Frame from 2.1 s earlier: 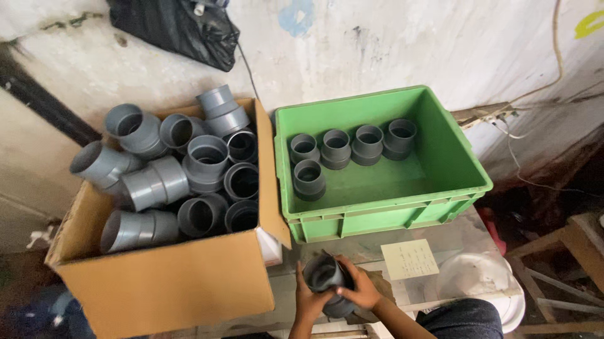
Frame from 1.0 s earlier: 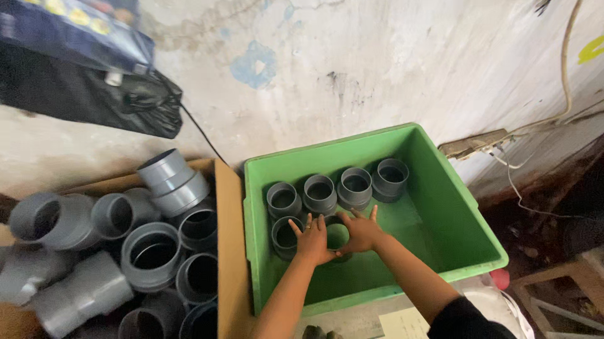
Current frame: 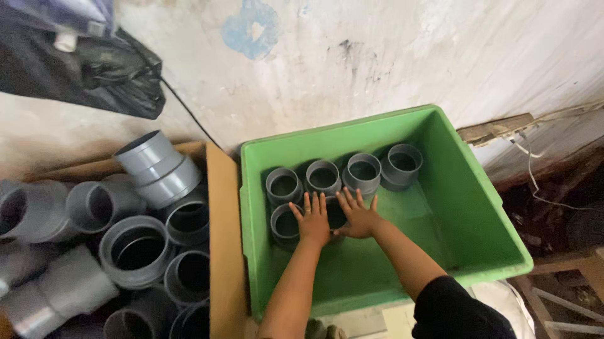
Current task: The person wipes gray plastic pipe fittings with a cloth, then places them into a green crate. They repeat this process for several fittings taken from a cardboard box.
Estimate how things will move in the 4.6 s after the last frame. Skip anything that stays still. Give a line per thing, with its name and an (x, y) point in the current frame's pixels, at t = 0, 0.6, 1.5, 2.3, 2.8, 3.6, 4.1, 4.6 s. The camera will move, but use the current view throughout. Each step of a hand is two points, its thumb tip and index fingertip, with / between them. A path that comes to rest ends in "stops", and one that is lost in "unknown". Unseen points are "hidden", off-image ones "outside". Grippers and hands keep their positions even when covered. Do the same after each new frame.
gray plastic pipe fitting: (334, 216) (328, 231) stops
gray plastic pipe fitting: (137, 251) (137, 251) (128, 224) (115, 254) outside outside outside outside
brown cloth: (324, 331) (324, 331) (324, 331) (324, 331) (324, 331) outside outside outside
left hand: (324, 223)/(323, 195) (279, 237)/(271, 189) (122, 287)/(95, 215) (110, 317)/(50, 255) outside outside outside outside
right hand: (332, 234)/(336, 193) (268, 244)/(269, 191) (140, 278)/(90, 234) (152, 297)/(71, 270) outside outside outside (355, 324)/(369, 296)

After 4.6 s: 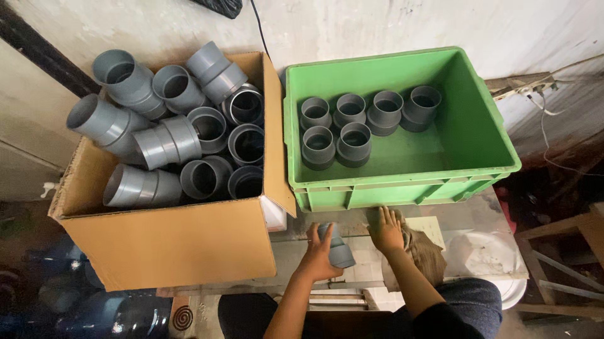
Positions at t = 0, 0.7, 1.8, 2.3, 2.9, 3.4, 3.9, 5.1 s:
gray plastic pipe fitting: (335, 248) (337, 248) (335, 260) (330, 260) (331, 258) (333, 259) (336, 260) (325, 257)
brown cloth: (415, 254) (385, 265) (383, 269) stops
left hand: (342, 272)/(332, 224) (337, 253)/(332, 230) (332, 265)/(320, 239) (336, 260)/(319, 241) (338, 262)/(313, 241) (335, 262)/(312, 239) (346, 257)/(327, 235) (331, 252)/(308, 241)
right hand: (367, 225)/(381, 206) (346, 275)/(340, 258) (346, 271)/(345, 247) (337, 259)/(334, 239) (344, 250)/(344, 234) (350, 247)/(349, 238) (345, 255)/(341, 236) (332, 273)/(331, 247)

